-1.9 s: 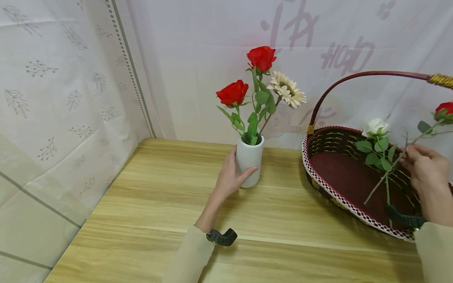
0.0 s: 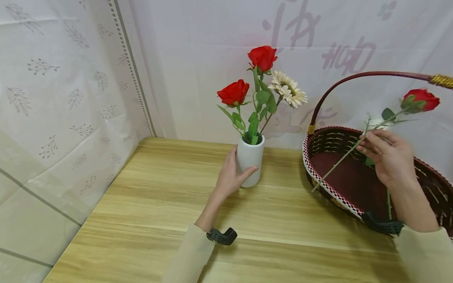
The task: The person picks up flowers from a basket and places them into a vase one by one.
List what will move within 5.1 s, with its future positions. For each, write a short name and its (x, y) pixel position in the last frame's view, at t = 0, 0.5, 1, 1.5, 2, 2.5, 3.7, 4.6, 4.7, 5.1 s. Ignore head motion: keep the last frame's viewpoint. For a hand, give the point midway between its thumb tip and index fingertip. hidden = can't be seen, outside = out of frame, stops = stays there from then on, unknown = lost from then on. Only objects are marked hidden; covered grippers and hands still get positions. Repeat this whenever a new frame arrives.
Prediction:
red rose with long stem: (372, 129) (356, 129) (345, 126) (342, 119) (340, 107) (349, 95) (347, 88) (319, 98) (317, 100) (309, 105)
right hand: (364, 133) (346, 136) (336, 135) (333, 129) (329, 116) (335, 104) (330, 93) (299, 106) (297, 108) (290, 114)

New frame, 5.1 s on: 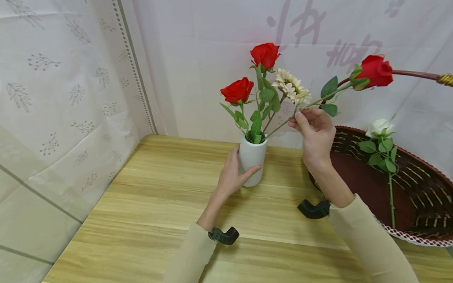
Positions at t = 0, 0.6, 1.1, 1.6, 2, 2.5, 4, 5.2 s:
red rose with long stem: (314, 104) (303, 109) (298, 112) stops
right hand: (294, 113) (284, 118) (278, 122) (277, 119) (276, 118) (276, 119) (283, 132) (329, 138)

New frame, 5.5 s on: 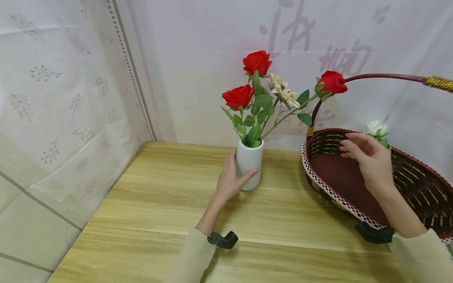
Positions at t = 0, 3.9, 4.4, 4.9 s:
white rose with leafy stem: (382, 142) hidden (392, 152) (391, 143)

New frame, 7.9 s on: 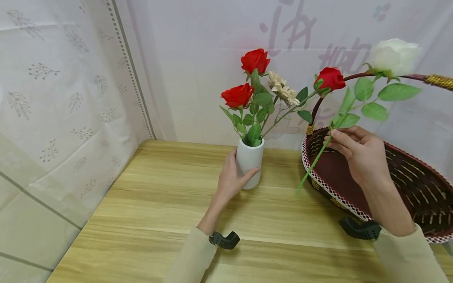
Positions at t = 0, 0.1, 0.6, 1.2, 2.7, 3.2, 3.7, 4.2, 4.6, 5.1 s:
white rose with leafy stem: (345, 116) (348, 111) (354, 98) (348, 94) (303, 107) (296, 110) (291, 113) stops
right hand: (331, 132) (333, 128) (333, 112) (321, 102) (278, 117) (274, 120) (278, 119) (273, 121) (268, 127) (264, 133)

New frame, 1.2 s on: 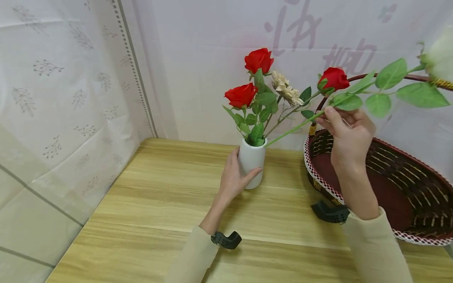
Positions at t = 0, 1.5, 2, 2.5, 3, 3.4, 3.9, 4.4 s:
white rose with leafy stem: (352, 95) (306, 107) (299, 110) (293, 113) (292, 113) stops
right hand: (325, 102) (282, 117) (278, 120) (281, 119) (276, 121) (271, 127) (267, 133) unknown

